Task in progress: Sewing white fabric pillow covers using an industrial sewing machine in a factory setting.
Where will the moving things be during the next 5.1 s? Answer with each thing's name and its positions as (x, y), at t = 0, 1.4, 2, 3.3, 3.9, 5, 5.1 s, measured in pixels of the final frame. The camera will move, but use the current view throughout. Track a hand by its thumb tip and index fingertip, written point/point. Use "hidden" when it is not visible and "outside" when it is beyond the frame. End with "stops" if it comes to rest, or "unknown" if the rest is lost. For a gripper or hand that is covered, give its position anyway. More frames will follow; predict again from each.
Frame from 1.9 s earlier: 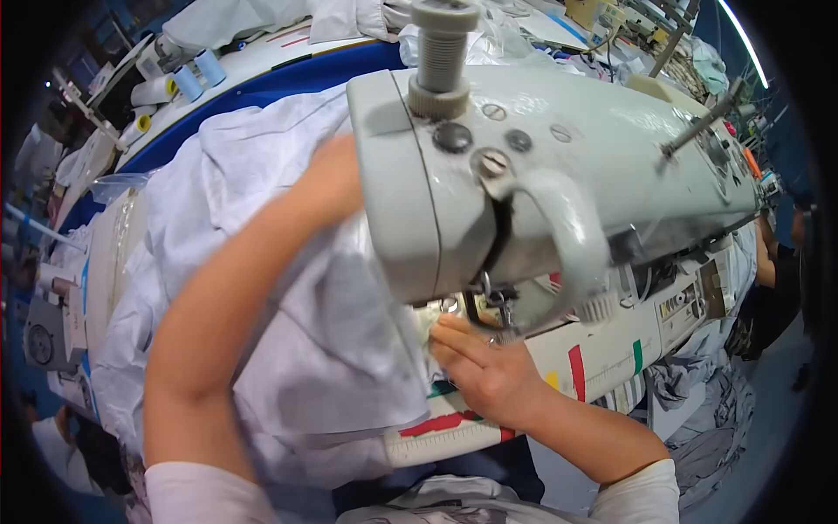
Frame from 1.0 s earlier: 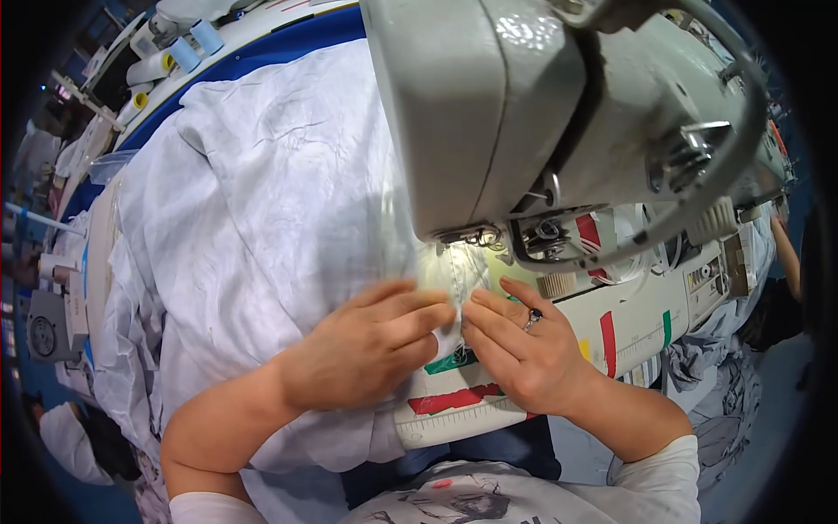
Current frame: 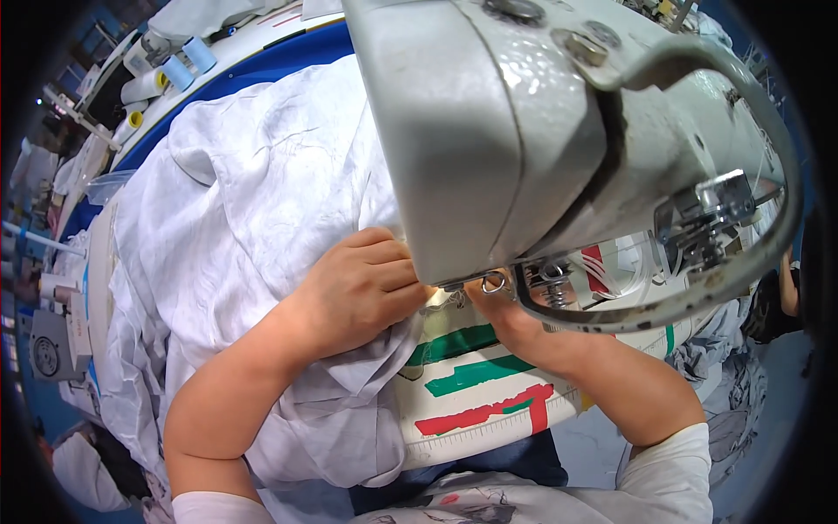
large white fabric cover: (262, 255) (290, 329) (311, 401) (374, 410) (363, 411) (359, 424) (359, 424)
white ribbon tie: hidden hidden hidden hidden (472, 297) (471, 320) (467, 319)
left hand: (410, 309)/(422, 295) (268, 264)/(255, 249) (352, 319)/(348, 253) (422, 340)/(441, 305) (430, 376)/(467, 359) (426, 362)/(446, 351) (426, 361)/(441, 349)
right hand: (486, 289)/(467, 277) (406, 501)/(399, 462) outside/(457, 521) (555, 332)/(570, 320) (539, 517)/(536, 508) (491, 354)/(473, 343) (490, 346)/(469, 337)

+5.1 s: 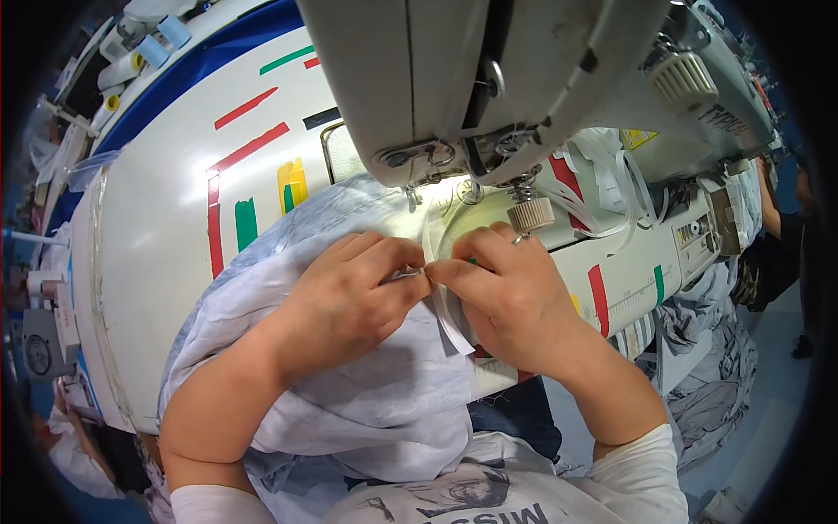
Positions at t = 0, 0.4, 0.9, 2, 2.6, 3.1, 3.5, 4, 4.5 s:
large white fabric cover: (334, 373) (334, 373) (334, 373) (336, 344) (359, 352) (333, 354) (331, 350) (322, 333) (321, 334)
white ribbon tie: (431, 278) (441, 282) (444, 358) hidden hidden hidden hidden hidden hidden
white ribbon tie: (443, 255) (524, 249) (618, 230) hidden hidden hidden hidden hidden hidden
left hand: (401, 302)/(416, 288) (415, 302)/(428, 286) (434, 330)/(399, 334) (383, 237)/(390, 219) (382, 254)/(385, 241) (398, 255)/(387, 255) (383, 250)/(381, 247) (364, 236)/(368, 232) (382, 221)/(379, 222)
right hand: (468, 285)/(445, 272) (547, 267)/(546, 253) (647, 206)/(643, 203) (541, 229)/(517, 207) (525, 256)/(524, 215) (539, 252)/(524, 228) (531, 240)/(518, 219) (522, 249)/(522, 213) (506, 191)/(504, 180)

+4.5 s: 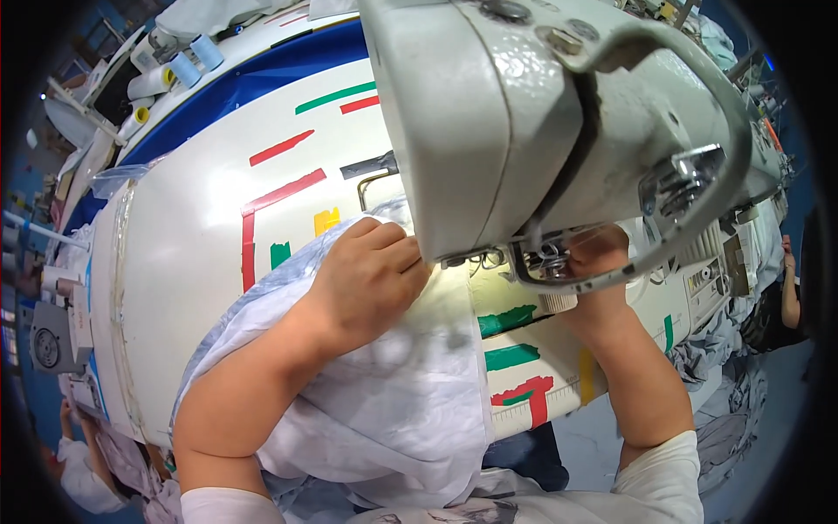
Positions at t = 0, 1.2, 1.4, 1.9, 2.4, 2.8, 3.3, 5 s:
large white fabric cover: (347, 373) (361, 373) (350, 372) (326, 415) (335, 394) (343, 369) (341, 353) outside
left hand: (411, 273)/(409, 274) (224, 422)/(213, 393) (218, 437)/(213, 422) (93, 309)/(93, 303) (119, 245)/(127, 239) (193, 280)/(183, 285) (207, 285)/(197, 285) unknown
right hand: (527, 251)/(527, 242) (489, 479)/(510, 460) (474, 480)/(502, 462) (500, 519)/(481, 508) (493, 514)/(480, 519) (483, 502)/(470, 506) (476, 491)/(468, 494) unknown

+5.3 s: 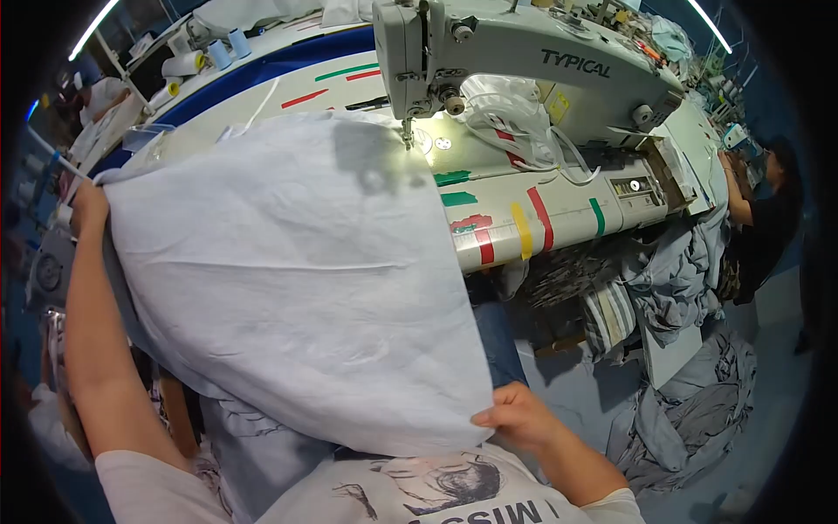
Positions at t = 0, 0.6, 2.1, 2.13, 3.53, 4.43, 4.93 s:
large white fabric cover: (295, 282) (313, 262) (312, 207) (301, 209) (299, 262) (320, 252) (324, 248)
left hand: (89, 181)/(87, 180) (219, 239)/(211, 250) (224, 261)/(206, 232) (211, 274)/(195, 249) (154, 202)/(147, 203) (161, 215)/(151, 221) (193, 241)/(182, 238)
right hand: (483, 412)/(468, 409) (471, 426)/(460, 432) (414, 336)/(421, 329) (409, 334)/(416, 326) (447, 343)/(463, 318) (432, 324)/(435, 313) (454, 380)/(444, 389)

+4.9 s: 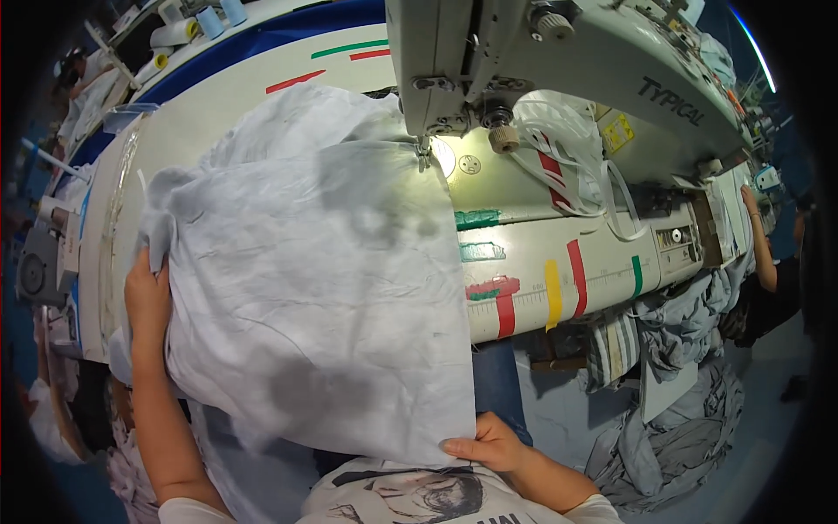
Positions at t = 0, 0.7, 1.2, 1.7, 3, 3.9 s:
large white fabric cover: (308, 282) (311, 228) (299, 243) (270, 230) (305, 218) (304, 254)
left hand: (164, 255)/(153, 249) (195, 133)/(185, 136) (131, 286)/(126, 283) (71, 118)/(61, 121) (172, 139)/(155, 138) (35, 152)/(38, 166)
right hand: (445, 445)/(434, 451) (445, 398)/(435, 401) (403, 413)/(401, 412) (496, 456)/(478, 460) (457, 388)/(447, 398) (635, 387)/(625, 394)

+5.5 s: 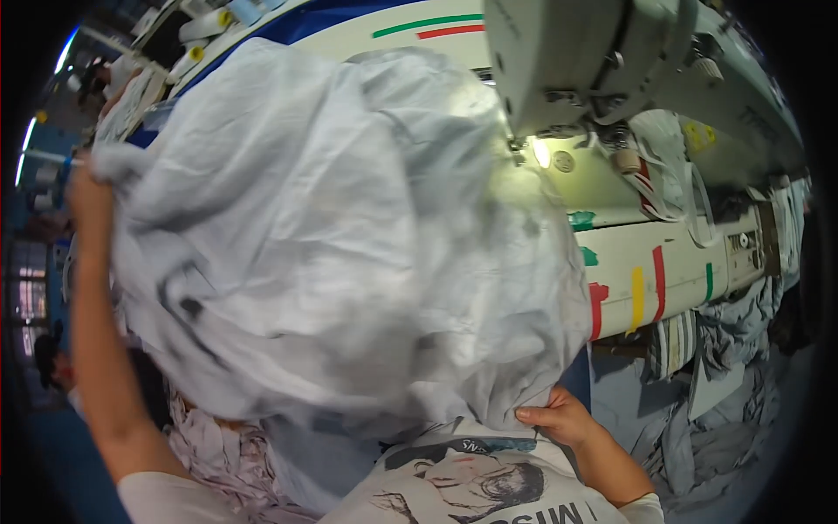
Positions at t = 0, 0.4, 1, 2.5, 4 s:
large white fabric cover: (340, 249) (394, 233) (398, 293) (389, 362) (405, 205)
left hand: (96, 175)/(93, 166) (191, 16)/outside (222, 151)/(185, 114) (509, 521)/(519, 509) (478, 52)/(464, 55)
right hand: (520, 415)/(508, 403) (514, 420)/(502, 414) (508, 439)/(493, 437) outside (540, 409)/(532, 400)

